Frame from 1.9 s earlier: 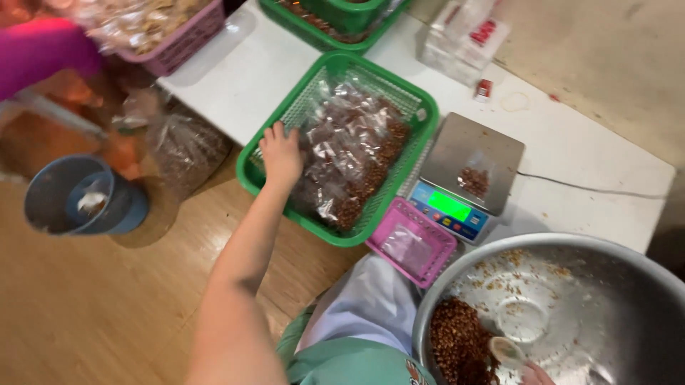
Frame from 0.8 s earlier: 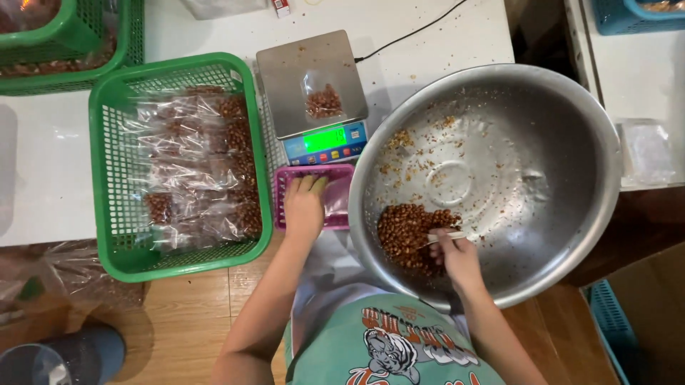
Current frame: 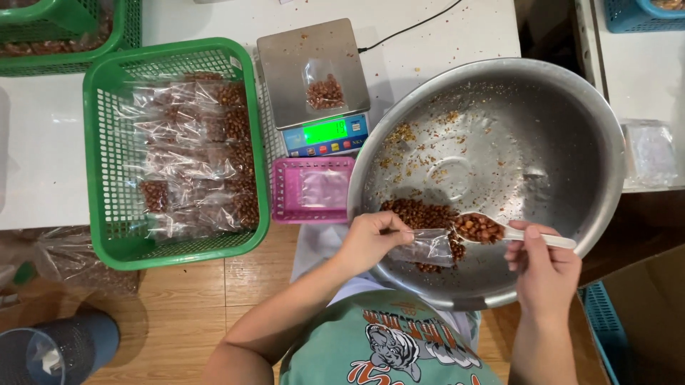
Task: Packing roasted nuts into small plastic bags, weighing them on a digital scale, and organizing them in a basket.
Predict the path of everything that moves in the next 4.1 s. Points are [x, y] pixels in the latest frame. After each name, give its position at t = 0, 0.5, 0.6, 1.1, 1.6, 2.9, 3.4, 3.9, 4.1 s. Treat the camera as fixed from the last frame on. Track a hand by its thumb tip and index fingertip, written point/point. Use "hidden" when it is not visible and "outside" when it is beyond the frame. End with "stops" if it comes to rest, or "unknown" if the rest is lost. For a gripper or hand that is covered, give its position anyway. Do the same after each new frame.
white plastic spoon: [505, 232] [478, 237] [473, 237] [524, 220] [462, 242] [421, 231] [438, 236] [469, 231] [497, 230]
small clear bag of nuts: [323, 86] [323, 86] [323, 86] [323, 86] [324, 87] [154, 230] stops
small clear bag of nuts: [425, 246] [432, 241] [436, 242] [428, 234] [323, 74] [315, 88] stops
small clear bag of nuts: hidden hidden hidden hidden hidden hidden [330, 191] [411, 232] [433, 244]
left hand: [413, 237]/[410, 237] [423, 234]/[421, 233] [428, 237]/[431, 230] [431, 222]/[440, 227] [318, 52]/[312, 48] [315, 182]/[319, 174] [316, 178]/[320, 172] [386, 225]/[392, 224] [417, 241]/[417, 242]
right hand: [527, 230]/[515, 229] [496, 238]/[485, 234] [486, 239]/[474, 234] [539, 236]/[539, 225] [477, 245]/[472, 239] [437, 233]/[430, 233] [439, 233]/[429, 232] [491, 229]/[481, 226] [519, 232]/[515, 230]

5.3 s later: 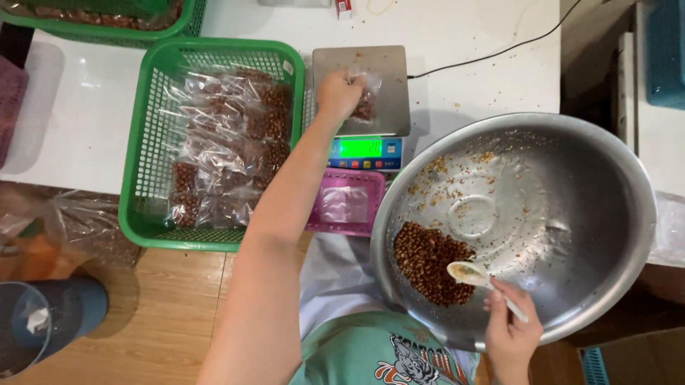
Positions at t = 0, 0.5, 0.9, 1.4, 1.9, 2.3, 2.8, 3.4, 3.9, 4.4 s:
white plastic spoon: [482, 280] [462, 271] [474, 289] [473, 293] [474, 292] [463, 285] [449, 275] [445, 274] [439, 271] [472, 270]
small clear bag of nuts: [363, 105] [397, 121] [450, 269] [442, 279] [415, 240] [366, 99] [377, 128] hidden hidden hidden
small clear bag of nuts: [364, 88] [359, 104] [359, 104] [359, 104] [359, 104] [359, 104] [359, 90] [357, 110] [365, 188] [404, 247]
left hand: [362, 78]/[361, 81] [381, 104]/[381, 104] [453, 264]/[461, 255] [448, 257]/[453, 260] [424, 214]/[430, 227] [355, 81]/[364, 84] [357, 78]/[350, 71] [359, 125]/[337, 86] [373, 201]/[364, 158] [406, 269]/[414, 222]
right hand: [494, 295]/[493, 283] [470, 279]/[470, 271] [476, 289]/[476, 274] [460, 291]/[456, 270] [479, 292]/[481, 268] [471, 288]/[470, 273] [458, 278]/[456, 267] [459, 274]/[457, 267] [453, 272]/[445, 269] [490, 276]/[482, 272]

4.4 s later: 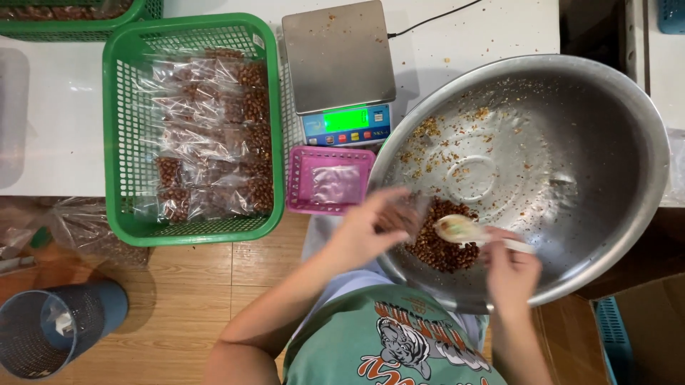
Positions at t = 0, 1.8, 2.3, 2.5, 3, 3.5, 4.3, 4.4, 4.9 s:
white plastic spoon: [476, 233] hidden hidden hidden [497, 238] [488, 224] [473, 238] [473, 237] [458, 228]
small clear bag of nuts: hidden [338, 149] [345, 113] [348, 99] [354, 66] [346, 72] stops
small clear bag of nuts: [400, 217] [193, 179] stops
left hand: [406, 240]/[409, 190] [317, 155]/[322, 149] [414, 130]/[418, 139] [412, 127]/[413, 138] [340, 63]/[343, 57] [346, 183]/[352, 181] [336, 174]/[342, 160] [336, 186]/[340, 156] [330, 169]/[329, 170]

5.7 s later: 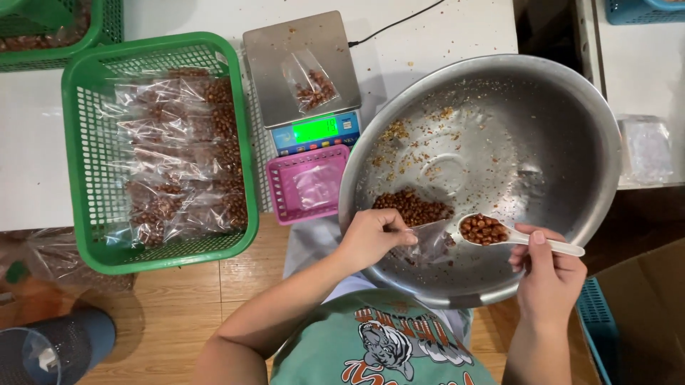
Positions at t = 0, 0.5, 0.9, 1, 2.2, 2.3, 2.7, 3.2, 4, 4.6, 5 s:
white plastic spoon: [510, 235] [454, 248] [495, 229] [485, 231] [441, 224] [449, 223] [451, 219] [446, 230] [406, 202] [440, 210] [472, 224]
small clear bag of nuts: [310, 82] [310, 82] [310, 82] [310, 82] [128, 211] [136, 213] [143, 215] [155, 198] stops
small clear bag of nuts: [430, 242] [426, 239] [326, 113] [315, 96] [308, 86] stops
left hand: [418, 240]/[407, 242] [440, 258]/[441, 224] [323, 100]/[332, 111] [302, 69]/[309, 70] [133, 233]/[108, 204] [138, 236]/[136, 206] [171, 227]/[153, 244] [143, 188]/[117, 166] [307, 184]/[309, 181] [302, 183]/[309, 171] [307, 183]/[306, 180]
right hand: [537, 233]/[519, 236] [462, 264]/[454, 252] [514, 241]/[512, 230] [501, 242]/[500, 232] [451, 219]/[455, 212] [455, 219]/[461, 214] [461, 221]/[465, 211] [454, 226]/[458, 220] [425, 211]/[416, 207] [448, 221]/[440, 211] [475, 229]/[473, 225]

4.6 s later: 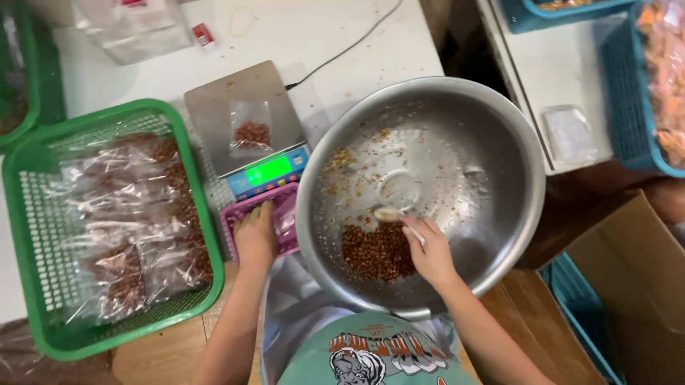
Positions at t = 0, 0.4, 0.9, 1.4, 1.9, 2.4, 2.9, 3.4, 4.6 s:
white plastic spoon: [398, 219] [429, 228] [431, 243] [436, 243] [437, 246] [461, 229] [408, 248] [404, 250] [430, 234]
small clear bag of nuts: [250, 128] [250, 128] [250, 128] [250, 128] [250, 128] [250, 128] [233, 94] [275, 152] [264, 161]
small clear bag of nuts: hidden [280, 220] [254, 219] [377, 250] [402, 250] [305, 206] [225, 141] stops
left hand: [264, 218]/[269, 205] [269, 217]/[268, 214] [245, 220]/[240, 216] [367, 252]/[364, 250] [391, 251]/[397, 241] [315, 193]/[331, 202] [220, 97]/[222, 79] [269, 175]/[242, 148] [253, 147]/[276, 158]
right hand: [408, 228]/[399, 221] [433, 232]/[430, 228] [438, 245]/[440, 247] [453, 238]/[442, 238] [441, 253]/[436, 255] [477, 241]/[476, 231] [417, 247]/[414, 240] [413, 247]/[408, 246] [441, 243]/[439, 233]

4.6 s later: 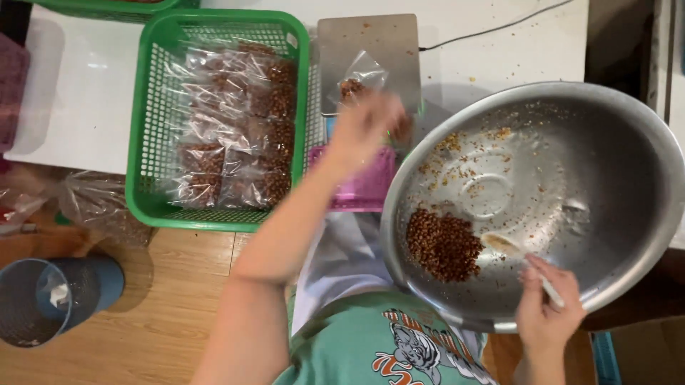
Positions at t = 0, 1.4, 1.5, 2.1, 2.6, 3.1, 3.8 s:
white plastic spoon: [519, 257] [537, 262] [526, 265] [517, 267] [503, 267] [470, 259] [481, 283]
small clear bag of nuts: [396, 121] [460, 256] [462, 257] [386, 80] [376, 84] stops
small clear bag of nuts: [361, 80] [361, 80] [361, 80] [361, 80] [264, 60] [182, 175] [251, 167]
left hand: [399, 103]/[404, 122] [448, 276]/[467, 234] [452, 275]/[473, 233] [389, 63]/[388, 84] [276, 57]/[266, 32] [211, 184]/[211, 180] [264, 167]/[245, 157]
right hand: [528, 270]/[529, 260] [546, 279]/[544, 277] [525, 281]/[526, 275] [527, 279]/[531, 267] [522, 272]/[521, 263] [487, 256]/[488, 252] [471, 308]/[481, 298]

